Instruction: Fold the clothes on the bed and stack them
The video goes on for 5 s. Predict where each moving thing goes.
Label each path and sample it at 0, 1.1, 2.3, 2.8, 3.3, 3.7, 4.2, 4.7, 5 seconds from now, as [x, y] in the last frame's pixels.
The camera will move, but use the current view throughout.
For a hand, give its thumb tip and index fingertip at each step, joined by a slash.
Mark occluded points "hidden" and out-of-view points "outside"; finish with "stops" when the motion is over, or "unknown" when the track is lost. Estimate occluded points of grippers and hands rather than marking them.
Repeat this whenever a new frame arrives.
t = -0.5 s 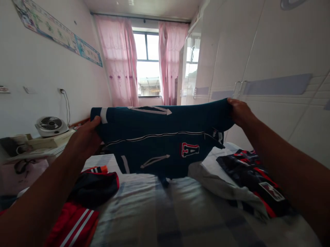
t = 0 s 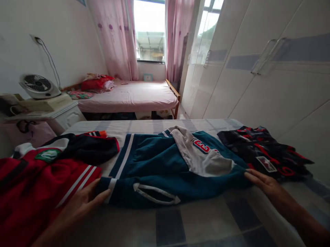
teal varsity jacket with grey sleeves: [173, 167] [175, 178] [174, 177] [178, 176] [180, 174] [177, 174] [181, 172] [185, 172] [184, 176]
left hand: [115, 190]/[115, 185] [134, 205]/[147, 191] [132, 137]/[131, 137] [155, 171]/[160, 162] [147, 197]/[158, 182] [148, 195]/[155, 180] [173, 132]/[172, 130] [175, 126]/[175, 125] [152, 147]/[157, 145]
right hand: [240, 174]/[237, 174] [216, 161]/[219, 155] [206, 166]/[202, 158] [207, 167]/[201, 159] [206, 171]/[200, 170] [206, 169]/[202, 167] [204, 169]/[201, 171] [204, 169]/[200, 171] [206, 180]/[199, 172]

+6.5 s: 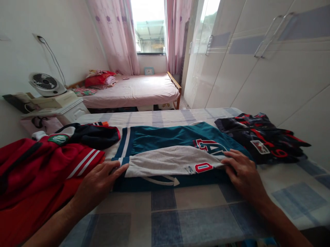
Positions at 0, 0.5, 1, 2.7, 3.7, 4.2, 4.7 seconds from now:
left hand: [114, 176]/[130, 168] [131, 135]/[134, 133] [171, 169]/[179, 156] [169, 168]/[178, 155] [170, 167]/[178, 155] [171, 165]/[178, 155] [148, 133]/[150, 126]
right hand: [226, 167]/[220, 164] [219, 128]/[215, 124] [198, 132]/[193, 135] [204, 141]/[206, 141] [205, 121]/[207, 124] [217, 125]/[215, 127] [197, 120]/[200, 123]

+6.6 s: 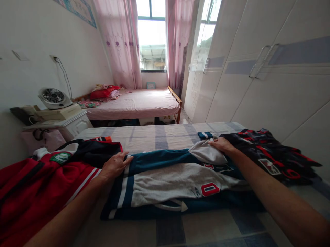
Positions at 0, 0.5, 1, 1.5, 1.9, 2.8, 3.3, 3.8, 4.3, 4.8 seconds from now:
left hand: [132, 156]/[130, 153] [152, 150]/[155, 142] [198, 166]/[206, 168] [167, 212]/[172, 206] [148, 172]/[149, 161] [134, 165]/[130, 155] [137, 179]/[139, 161] [145, 192]/[147, 173] [200, 183]/[198, 167] [205, 168]/[203, 162]
right hand: [206, 143]/[208, 143] [233, 175]/[227, 174] [236, 201]/[227, 198] [225, 188]/[214, 183] [213, 160]/[210, 162] [209, 146]/[206, 148] [203, 149]/[199, 144] [240, 164]/[242, 156] [264, 185]/[264, 183] [237, 172]/[238, 171]

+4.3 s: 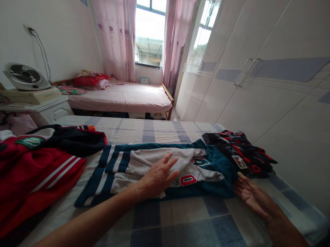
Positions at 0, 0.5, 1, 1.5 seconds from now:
teal varsity jacket with grey sleeves: [160, 172] [159, 171] [120, 171] [126, 175]
left hand: [179, 172]/[180, 159] [186, 160]/[185, 155] [104, 194]/[110, 179] [94, 197]/[99, 190]
right hand: [233, 176]/[234, 174] [213, 164]/[214, 163] [93, 174]/[94, 152] [147, 143]/[152, 142]

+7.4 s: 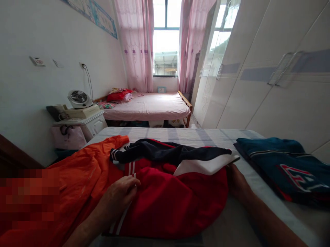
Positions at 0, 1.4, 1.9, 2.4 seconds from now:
red, white and navy zip jacket: [170, 189] [145, 187] [145, 177] [192, 156]
left hand: [136, 185]/[142, 184] [96, 169]/[93, 155] unknown

